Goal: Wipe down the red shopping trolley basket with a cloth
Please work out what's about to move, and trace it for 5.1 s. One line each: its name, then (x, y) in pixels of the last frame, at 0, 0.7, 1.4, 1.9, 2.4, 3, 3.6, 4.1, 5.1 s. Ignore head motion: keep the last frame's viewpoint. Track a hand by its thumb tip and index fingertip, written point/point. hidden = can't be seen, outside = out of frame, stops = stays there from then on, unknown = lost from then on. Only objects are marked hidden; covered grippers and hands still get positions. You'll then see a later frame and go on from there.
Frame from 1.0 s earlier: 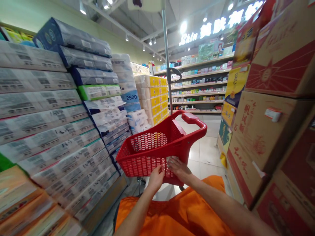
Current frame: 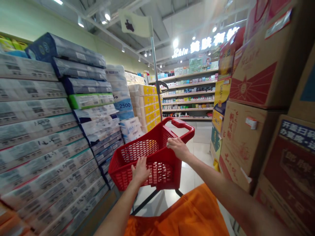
red shopping trolley: (150, 161) (154, 164) (154, 161) (156, 159) (159, 155) (162, 154) (158, 154) stops
small white cloth: (170, 142) (173, 142) (170, 146) (165, 150) (161, 156) (177, 155) (170, 160) (166, 161) (157, 168)
left hand: (145, 170)/(144, 158) (148, 179)/(146, 162) (140, 182)/(135, 167) (138, 186)/(134, 169) (146, 185)/(143, 168) (153, 182)/(152, 165) (149, 184)/(148, 166) stops
right hand: (174, 145)/(169, 145) (174, 147)/(169, 144) (171, 149)/(166, 145) (165, 154)/(160, 149) (161, 160)/(156, 158) (177, 159)/(174, 154) (169, 165)/(165, 160) (167, 167)/(161, 161) (163, 173)/(156, 169)

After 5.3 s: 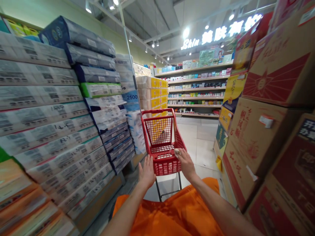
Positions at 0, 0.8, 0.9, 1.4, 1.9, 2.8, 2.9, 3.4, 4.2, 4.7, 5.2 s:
small white cloth: (177, 152) (161, 154) (157, 155) (155, 164) (172, 174) (175, 177) (173, 162) (176, 152) (164, 163) (157, 163) (159, 161)
left hand: (153, 174)/(152, 157) (154, 165)/(152, 156) (156, 162)/(156, 158) (147, 181)/(148, 171) (157, 185)/(161, 170) (156, 185)/(162, 171) (157, 185)/(162, 170) (149, 178)/(151, 161) (169, 174)/(171, 167) (146, 174)/(149, 160) (149, 176)/(151, 161)
right hand: (178, 159)/(173, 152) (163, 159)/(158, 151) (161, 162)/(158, 151) (157, 177)/(151, 174) (170, 180)/(165, 177) (175, 180)/(169, 179) (176, 172)/(170, 170) (175, 157)/(169, 153) (165, 166)/(163, 156) (161, 166)/(156, 161) (165, 164)/(158, 158)

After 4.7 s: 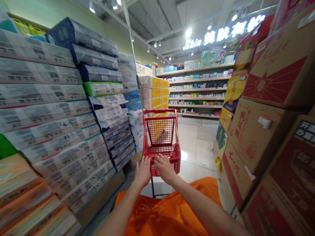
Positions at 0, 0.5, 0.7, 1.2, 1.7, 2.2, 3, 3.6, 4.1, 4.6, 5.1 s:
red shopping trolley: (161, 146) (162, 146) (162, 146) (163, 147) (162, 146) (161, 145) (161, 146) (162, 146) (165, 149) (160, 147) (155, 153)
small white cloth: (157, 162) (159, 160) (177, 153) (178, 156) (171, 157) (167, 162) (159, 163) (156, 161) (170, 170) (167, 157) (150, 148)
left hand: (146, 172)/(150, 159) (149, 173)/(152, 159) (149, 174)/(151, 159) (152, 175)/(153, 159) (153, 170)/(155, 156) (162, 162)/(165, 159) (159, 162)/(161, 158) (157, 161)/(161, 159) (170, 169)/(173, 166) (166, 158)/(169, 155) unknown
right hand: (161, 164)/(156, 160) (165, 162)/(158, 157) (178, 157)/(172, 151) (179, 160)/(174, 152) (173, 159)/(171, 147) (171, 159)/(172, 149) (172, 162)/(171, 152) (173, 157)/(171, 164) (187, 155)/(186, 160) (182, 158)/(181, 164) (180, 161)/(179, 165)

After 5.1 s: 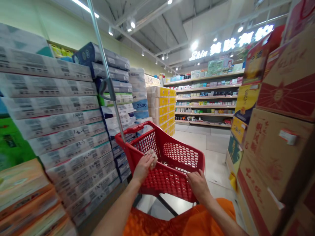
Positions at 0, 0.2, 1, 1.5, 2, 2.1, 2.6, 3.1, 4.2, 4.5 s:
red shopping trolley: (161, 164) (163, 165) (165, 166) (166, 165) (165, 164) (165, 165) (162, 165) (167, 166) (170, 165) (172, 164)
small white cloth: (156, 159) (149, 155) (142, 154) (147, 153) (152, 155) (159, 157) (169, 161) (184, 162) (186, 168) (187, 169)
right hand: (189, 175)/(187, 180) (190, 172)/(188, 170) (193, 171)/(189, 166) (195, 170)/(191, 165) (195, 169)/(190, 164) (183, 168)/(180, 159) (170, 165)/(166, 160) (188, 166)/(182, 160) unknown

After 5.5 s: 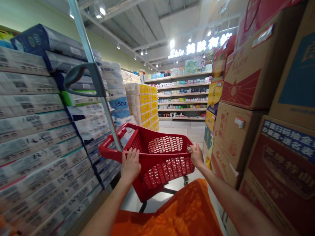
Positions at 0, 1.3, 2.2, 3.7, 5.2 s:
red shopping trolley: (153, 161) (155, 161) (157, 164) (159, 160) (158, 155)
small white cloth: (190, 149) (187, 151) (106, 107) (143, 181) (180, 155)
left hand: (139, 163)/(139, 151) (141, 164)/(142, 151) (114, 163)/(114, 148) (122, 175)/(126, 159) (171, 175)/(174, 162)
right hand: (191, 151)/(186, 146) (187, 154)/(184, 148) (104, 119)/(97, 117) (140, 187)/(135, 185) (182, 163)/(176, 158)

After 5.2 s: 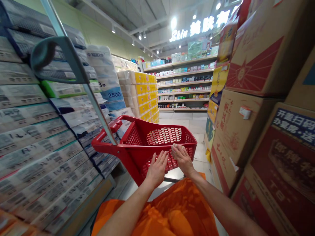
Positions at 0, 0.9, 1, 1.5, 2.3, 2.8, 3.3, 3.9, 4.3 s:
small white cloth: (175, 149) (194, 152) (193, 157) (177, 155) (160, 160) (144, 156) (124, 153) (127, 176) (134, 149)
left hand: (165, 169)/(168, 156) (179, 168)/(183, 156) (176, 168)/(180, 155) (162, 166)/(164, 153) (147, 170)/(150, 157) (133, 174)/(137, 159) (116, 181)/(119, 163) (106, 179)/(106, 162) (115, 162)/(118, 146)
right hand: (177, 157)/(171, 152) (197, 155)/(192, 149) (197, 158)/(192, 151) (180, 159)/(174, 153) (164, 163)/(156, 159) (150, 162)/(141, 157) (129, 161)/(120, 157) (126, 177)/(121, 176) (140, 149)/(133, 144)

